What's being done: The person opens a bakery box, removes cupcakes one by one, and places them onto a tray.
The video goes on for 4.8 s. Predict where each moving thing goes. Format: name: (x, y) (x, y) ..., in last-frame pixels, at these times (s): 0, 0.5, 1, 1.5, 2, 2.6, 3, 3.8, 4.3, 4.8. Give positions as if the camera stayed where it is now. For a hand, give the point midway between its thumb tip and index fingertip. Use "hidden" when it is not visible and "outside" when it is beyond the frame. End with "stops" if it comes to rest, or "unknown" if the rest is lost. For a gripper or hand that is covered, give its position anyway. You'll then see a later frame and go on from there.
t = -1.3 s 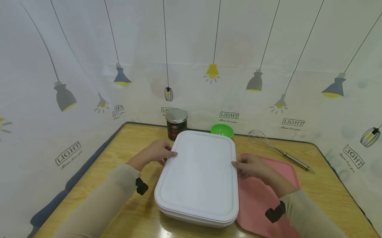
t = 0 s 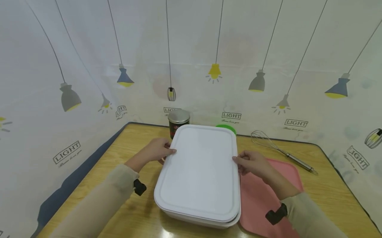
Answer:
white plastic box lid: (201, 169) (183, 168) (164, 167) (153, 165) (143, 163) (133, 162) (135, 169) stops
left hand: (176, 149) (160, 148) (143, 148) (133, 145) (125, 145) (117, 148) (116, 157) (147, 139) (168, 136) (184, 139)
right hand: (232, 158) (217, 157) (200, 156) (189, 154) (179, 154) (168, 153) (170, 152) (183, 148) (202, 143) (216, 150)

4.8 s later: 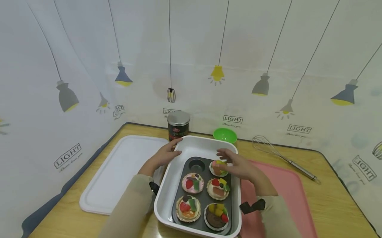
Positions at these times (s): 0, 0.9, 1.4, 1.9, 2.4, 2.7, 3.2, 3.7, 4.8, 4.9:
brown cupcake with yellow and green fruit: (219, 168) (219, 169) (220, 169) (220, 166) (220, 167) (221, 164) (234, 157) (259, 168) stops
right hand: (216, 155) (215, 166) (215, 165) (214, 163) (214, 165) (215, 161) (227, 154) (252, 161) stops

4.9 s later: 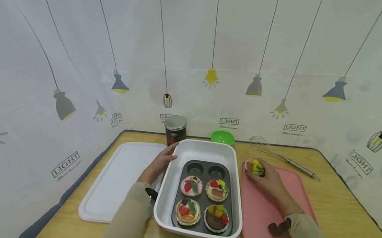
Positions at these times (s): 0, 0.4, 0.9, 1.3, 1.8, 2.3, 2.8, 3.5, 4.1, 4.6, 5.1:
right hand: (249, 162) (249, 162) (249, 162) (250, 163) (248, 162) (247, 161) (209, 161) (191, 184) stops

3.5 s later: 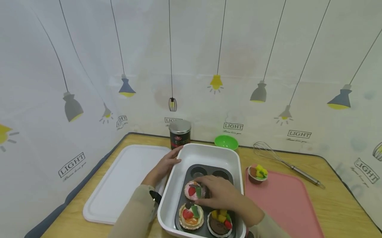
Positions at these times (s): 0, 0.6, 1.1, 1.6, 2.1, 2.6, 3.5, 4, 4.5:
pink frosted cupcake with strawberry: (195, 191) (195, 191) (195, 192) (194, 192) (194, 192) (195, 192) (194, 192) (194, 190) (208, 174)
right hand: (195, 188) (196, 188) (196, 189) (196, 189) (196, 191) (197, 190) (195, 189) (195, 187) (210, 174)

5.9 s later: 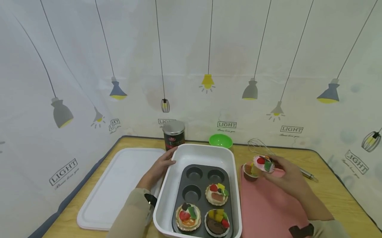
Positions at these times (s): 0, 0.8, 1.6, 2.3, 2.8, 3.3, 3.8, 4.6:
pink frosted cupcake with strawberry: (264, 165) (279, 166) (278, 171) (276, 175) (276, 175) (276, 175) (275, 175) hidden
right hand: (261, 163) (275, 163) (275, 165) (271, 168) (271, 168) (271, 168) (269, 166) (250, 159)

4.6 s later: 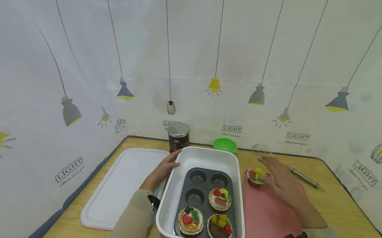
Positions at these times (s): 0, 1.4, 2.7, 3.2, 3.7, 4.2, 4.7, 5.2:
cream cupcake with strawberry and brown wafer: (220, 199) (220, 199) (221, 199) (221, 200) (220, 198) (220, 197) (220, 195) (233, 192)
right hand: (255, 165) (216, 195) (217, 196) (217, 198) (217, 196) (217, 194) (218, 191) (230, 189)

